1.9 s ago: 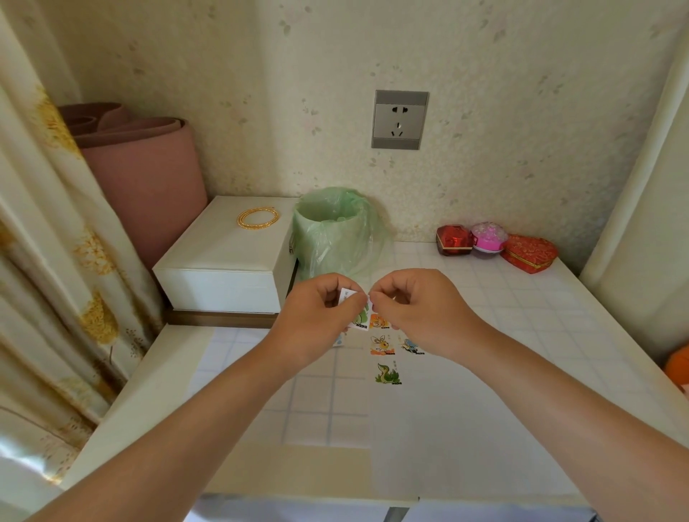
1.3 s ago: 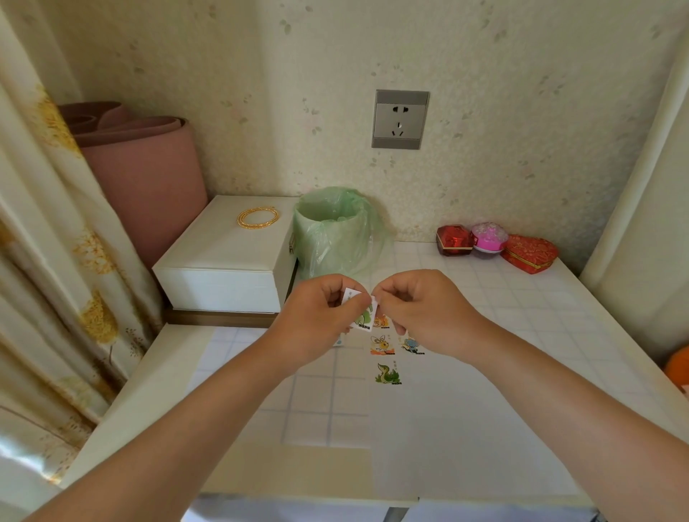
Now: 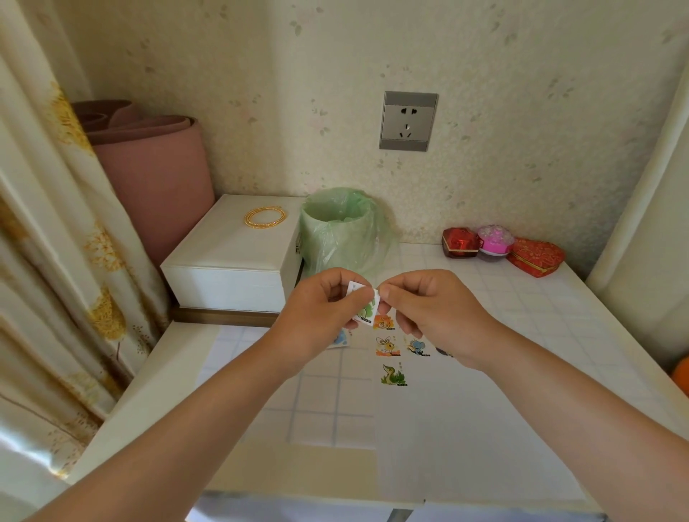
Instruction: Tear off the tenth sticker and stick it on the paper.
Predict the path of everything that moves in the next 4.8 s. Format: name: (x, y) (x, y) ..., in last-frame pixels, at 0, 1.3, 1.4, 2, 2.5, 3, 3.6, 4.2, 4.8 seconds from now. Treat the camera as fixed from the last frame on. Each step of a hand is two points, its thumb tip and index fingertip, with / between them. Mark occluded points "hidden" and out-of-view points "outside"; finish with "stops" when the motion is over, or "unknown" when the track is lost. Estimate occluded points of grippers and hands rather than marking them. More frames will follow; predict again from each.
green cartoon sticker: (364, 303) (371, 289) (373, 292) (331, 280) (268, 247) (295, 265) (359, 284) (396, 307) (431, 328)
white sticker backing: hidden (378, 286) (379, 290) (358, 268) (330, 200) hidden hidden hidden hidden
left hand: (369, 290)/(373, 291) (370, 289)/(374, 297) (371, 291)/(375, 298) (312, 280)/(314, 294) (265, 263)/(281, 273) (296, 278)/(305, 289) (346, 278)/(350, 295) (366, 293)/(367, 298) (402, 316)/(407, 324)
right hand: (385, 288)/(380, 309) (386, 281)/(381, 295) (386, 282)/(379, 291) (374, 259)/(368, 264) (338, 197)/(336, 203) (324, 278)/(317, 258) (372, 282)/(373, 285) (409, 306)/(408, 310) (439, 327)/(436, 334)

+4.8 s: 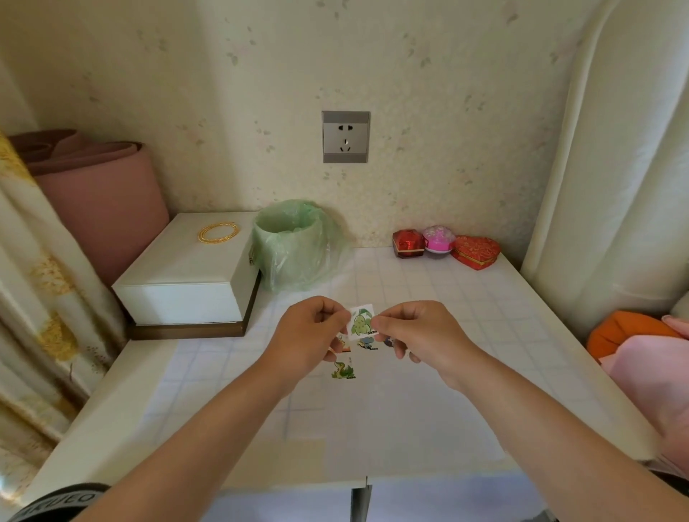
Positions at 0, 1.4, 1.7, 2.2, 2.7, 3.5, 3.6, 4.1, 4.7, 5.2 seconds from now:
green cartoon sticker: (362, 321) (372, 364) stops
left hand: (343, 313)/(347, 320) (361, 386)/(355, 339) (361, 386)/(357, 338) (357, 388)/(368, 360) (354, 394)/(358, 372) (356, 396)/(360, 371) (356, 397)/(359, 372) (356, 401)/(350, 384) (370, 399)/(373, 377) (379, 408)/(387, 376)
right hand: (375, 321)/(373, 327) (371, 355)/(377, 355) (371, 357)/(377, 359) (371, 358)/(375, 361) (372, 355)/(381, 337) (392, 379)/(372, 366) (393, 384)/(373, 368) (391, 385)/(381, 388) (379, 349)/(374, 355) (383, 347)/(376, 353)

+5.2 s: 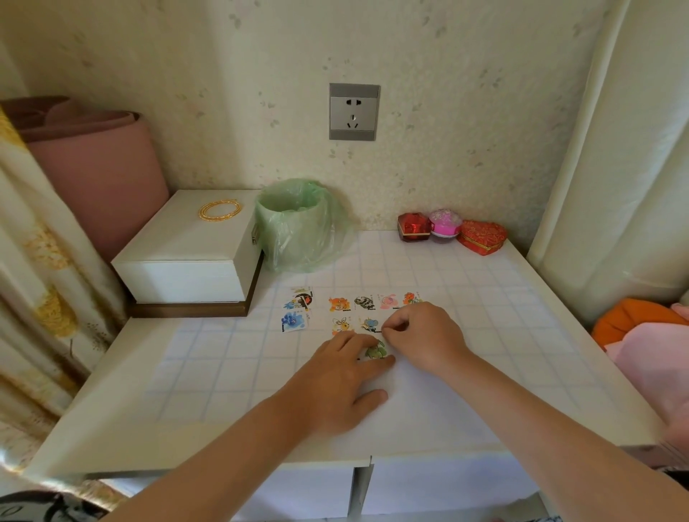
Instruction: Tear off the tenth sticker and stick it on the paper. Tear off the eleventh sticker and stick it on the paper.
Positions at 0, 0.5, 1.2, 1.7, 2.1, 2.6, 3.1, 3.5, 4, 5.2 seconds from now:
blue cartoon sticker: (294, 321) (294, 321) (294, 321) (294, 321) (294, 321) (295, 316) (293, 294) (321, 299) (300, 309) hidden
left hand: (383, 389)/(391, 359) (371, 382)/(365, 351) (362, 390)/(362, 364) (363, 369)/(357, 348) (286, 313)/(293, 294) (286, 317)/(288, 307) (289, 292)/(283, 295) (321, 291)/(318, 293) (292, 301)/(300, 301) (350, 286)/(349, 285)
right hand: (388, 330)/(381, 335) (391, 367)/(379, 344) (392, 370)/(383, 354) (383, 347)/(395, 363) (307, 318)/(305, 304) (288, 331)/(291, 307) (306, 296)/(303, 291) (331, 291)/(331, 290) (348, 288)/(347, 287) (354, 288)/(354, 290)

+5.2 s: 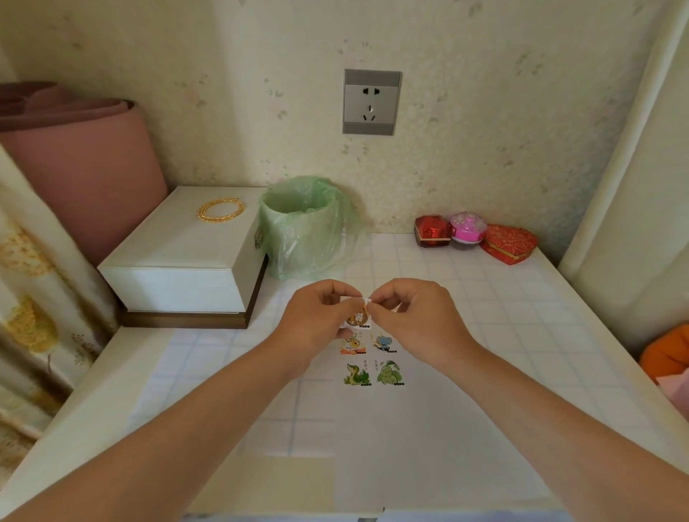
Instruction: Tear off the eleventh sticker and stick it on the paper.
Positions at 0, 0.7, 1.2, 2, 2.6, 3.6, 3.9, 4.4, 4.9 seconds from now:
right hand: (367, 304)/(367, 305) (372, 292)/(366, 299) (367, 299)/(365, 305) (375, 305)/(372, 315) (377, 304)/(373, 315) (376, 295)/(371, 313) (380, 297)/(376, 313) (383, 298)/(375, 314) (369, 295)/(361, 304)

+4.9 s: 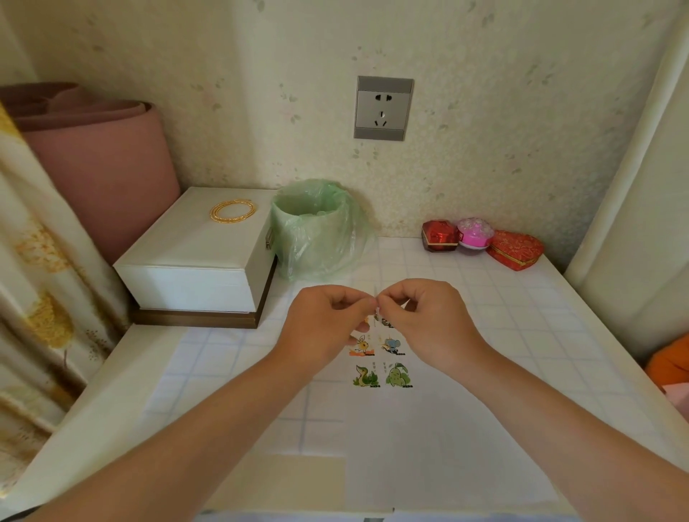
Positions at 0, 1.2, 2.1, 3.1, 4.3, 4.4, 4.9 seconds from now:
yellow cartoon sticker: (370, 312) (267, 274) (260, 243) (373, 300) (435, 335) (435, 341) (425, 369)
left hand: (372, 300)/(376, 303) (263, 274)/(268, 283) (255, 254)/(265, 265) (351, 292)/(354, 311) (418, 382)/(406, 328) (416, 401)/(404, 333) (405, 396)/(395, 328)
right hand: (380, 298)/(372, 307) (310, 264)/(305, 271) (287, 229)/(287, 216) (381, 301)/(387, 304) (446, 319)/(443, 327) (447, 326)/(445, 333) (423, 355)/(433, 356)

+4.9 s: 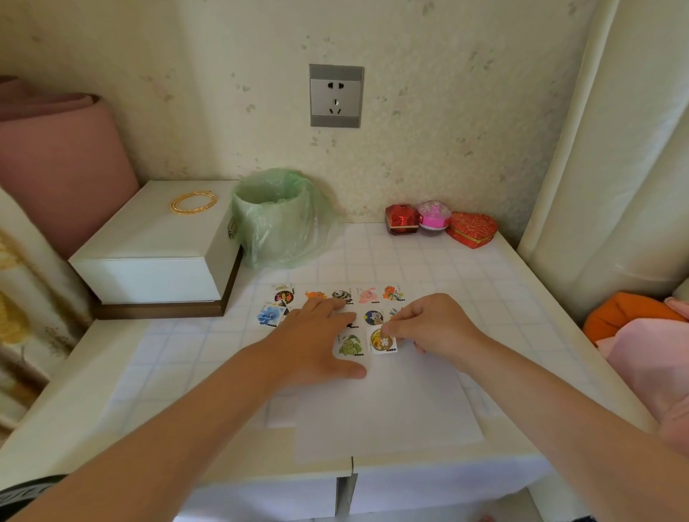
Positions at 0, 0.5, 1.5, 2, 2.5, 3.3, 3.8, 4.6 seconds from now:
left hand: (366, 368)/(357, 307) (366, 368)/(360, 305) (363, 366)/(361, 364) (367, 371)/(372, 347) (374, 376)/(377, 336) (371, 381)/(372, 342) (368, 388)/(366, 362) (377, 360)/(366, 347)
right hand: (382, 329)/(391, 330) (376, 333)/(385, 333) (398, 350)/(391, 348) (409, 354)/(397, 337) (410, 354)/(396, 338) (410, 351)/(397, 340) (406, 367)/(383, 355) (406, 357)/(396, 346)

